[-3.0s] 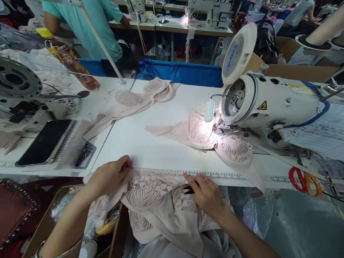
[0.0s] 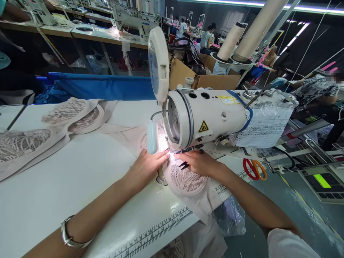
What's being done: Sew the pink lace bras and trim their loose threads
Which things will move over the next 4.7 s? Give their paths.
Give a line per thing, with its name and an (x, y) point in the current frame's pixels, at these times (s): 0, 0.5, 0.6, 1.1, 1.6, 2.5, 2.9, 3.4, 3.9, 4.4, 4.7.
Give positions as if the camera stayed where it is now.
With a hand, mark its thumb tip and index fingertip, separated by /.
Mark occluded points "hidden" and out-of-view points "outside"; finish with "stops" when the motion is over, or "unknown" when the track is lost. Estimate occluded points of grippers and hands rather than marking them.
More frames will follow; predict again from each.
pink lace bra: (166, 163) (172, 163) (173, 166) (168, 168) (166, 163) (160, 157) (160, 156) (157, 154) (155, 153) (153, 151) (152, 149)
black thread snips: (185, 165) (187, 158) (186, 162) (185, 164) (182, 167) (185, 169) (187, 170) stops
left hand: (156, 160)/(169, 158) (168, 175)/(172, 161) (167, 175)/(173, 161) (159, 169)/(170, 158) (167, 165)/(173, 162) (168, 165)/(172, 168) (166, 171)/(174, 168) (165, 168)/(170, 167) (166, 164)/(170, 164) (169, 168)/(171, 164) (164, 173)/(177, 167)
right hand: (191, 162)/(174, 157) (189, 158)/(180, 154) (190, 159)/(176, 155) (188, 159)/(174, 156) (185, 162)/(172, 157) (185, 161)/(174, 162) (186, 161)/(175, 163) (185, 161)/(174, 163) (185, 162)/(175, 165) (187, 162)/(175, 164) (183, 164)/(177, 167)

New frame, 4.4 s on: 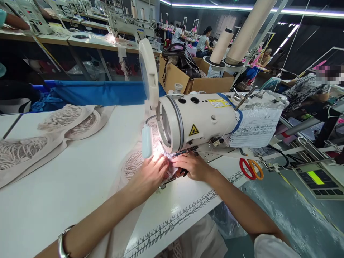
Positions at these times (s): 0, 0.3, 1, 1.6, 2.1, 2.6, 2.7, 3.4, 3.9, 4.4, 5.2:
pink lace bra: (149, 154) (149, 153) (143, 147) (135, 143) (133, 141) (135, 149) (140, 166) outside outside outside outside
black thread snips: (183, 173) (185, 173) (184, 170) (185, 158) (184, 159) (182, 160) (181, 172) hidden hidden (220, 225) hidden
left hand: (165, 171)/(168, 167) (161, 176)/(174, 169) (156, 165)/(167, 163) (158, 157)/(164, 153) (158, 156)/(163, 153) (124, 162)/(133, 155) (124, 178)/(132, 179) outside outside outside outside
right hand: (184, 164)/(172, 167) (180, 166)/(174, 169) (187, 163)/(174, 165) (184, 158)/(181, 154) unknown

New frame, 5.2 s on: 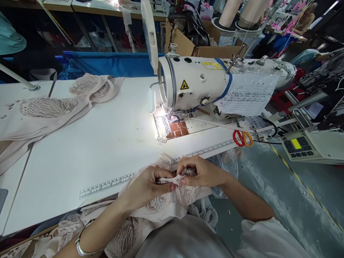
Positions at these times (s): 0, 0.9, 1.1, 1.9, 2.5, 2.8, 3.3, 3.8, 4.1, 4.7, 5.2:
pink lace bra: (173, 193) (173, 193) (173, 195) (172, 194) (175, 193) (175, 195) (175, 204) (175, 205) (175, 205) (176, 205) (222, 201)
black thread snips: hidden hidden hidden hidden (194, 166) (195, 164) (197, 163) (196, 166) (197, 166) (199, 168) (280, 185)
left hand: (179, 186)/(170, 194) (179, 186)/(171, 194) (180, 186)/(171, 194) (179, 186)/(171, 194) (165, 175)/(152, 184) (164, 177)/(151, 181) (159, 174)/(148, 183) (159, 177)/(145, 185) (159, 177)/(146, 185) (160, 177)/(146, 184) (172, 164)/(177, 162)
right hand: (179, 183)/(179, 179) (180, 180)/(179, 178) (178, 185)/(179, 180) (180, 183)/(180, 180) (181, 178)/(186, 179) (184, 175)/(191, 178) (188, 172)/(199, 175) (190, 177)/(202, 173) (191, 177)/(203, 174) (193, 182)/(201, 181) (248, 199)/(247, 201)

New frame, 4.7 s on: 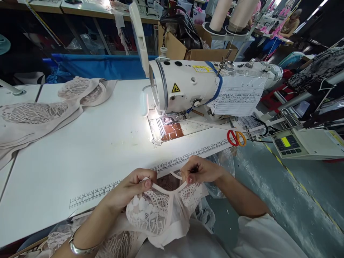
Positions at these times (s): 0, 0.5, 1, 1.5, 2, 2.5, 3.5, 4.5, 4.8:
pink lace bra: (170, 209) (217, 203) (181, 189) (176, 190) (171, 186) (171, 185) (190, 188) (198, 189) (197, 188)
black thread snips: (193, 170) (269, 183) (199, 192) (204, 185) (214, 171) (211, 161) (216, 164) (223, 160) (208, 160)
left hand: (154, 181)/(140, 189) (166, 168)/(171, 165) (181, 182)/(184, 179) (168, 179)/(166, 181) (153, 174)/(153, 176) (153, 174)/(152, 175) (184, 176)/(182, 184) (197, 171)/(196, 175) (198, 170)/(195, 173)
right hand: (187, 185)/(195, 183) (239, 199)/(239, 201) (187, 185)/(184, 190) (190, 180)/(193, 184) (200, 165)/(206, 172) (197, 162)/(199, 165) (200, 170)/(203, 169) (207, 160)/(205, 168) (211, 159)/(200, 168)

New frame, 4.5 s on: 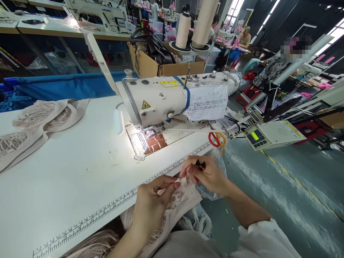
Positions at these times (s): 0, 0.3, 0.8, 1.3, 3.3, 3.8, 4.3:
pink lace bra: (31, 133) (31, 133) (31, 133) (31, 133) hidden (82, 190) (112, 177)
black thread snips: (200, 166) (188, 168) (190, 172) (195, 175) hidden (146, 184) (145, 161)
left hand: (179, 181)/(179, 185) (179, 180)/(178, 184) (180, 182)/(178, 186) (173, 176)/(172, 183) outside (13, 172)/(18, 149) (117, 184)/(138, 179)
right hand: (185, 169)/(186, 177) (188, 168)/(183, 177) (176, 181)/(177, 177) (184, 185)/(183, 181) unknown

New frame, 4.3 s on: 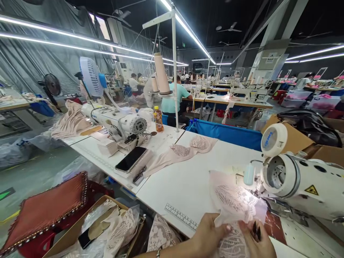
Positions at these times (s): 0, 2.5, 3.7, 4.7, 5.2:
pink lace bra: (234, 215) (240, 241) (261, 244) (263, 247) (262, 247)
black thread snips: (256, 231) hidden (267, 219) (259, 220) (257, 220)
left hand: (233, 225)/(237, 239) (206, 174)/(209, 163) (252, 217)/(258, 221) (257, 225)/(251, 220) (257, 226)/(256, 213)

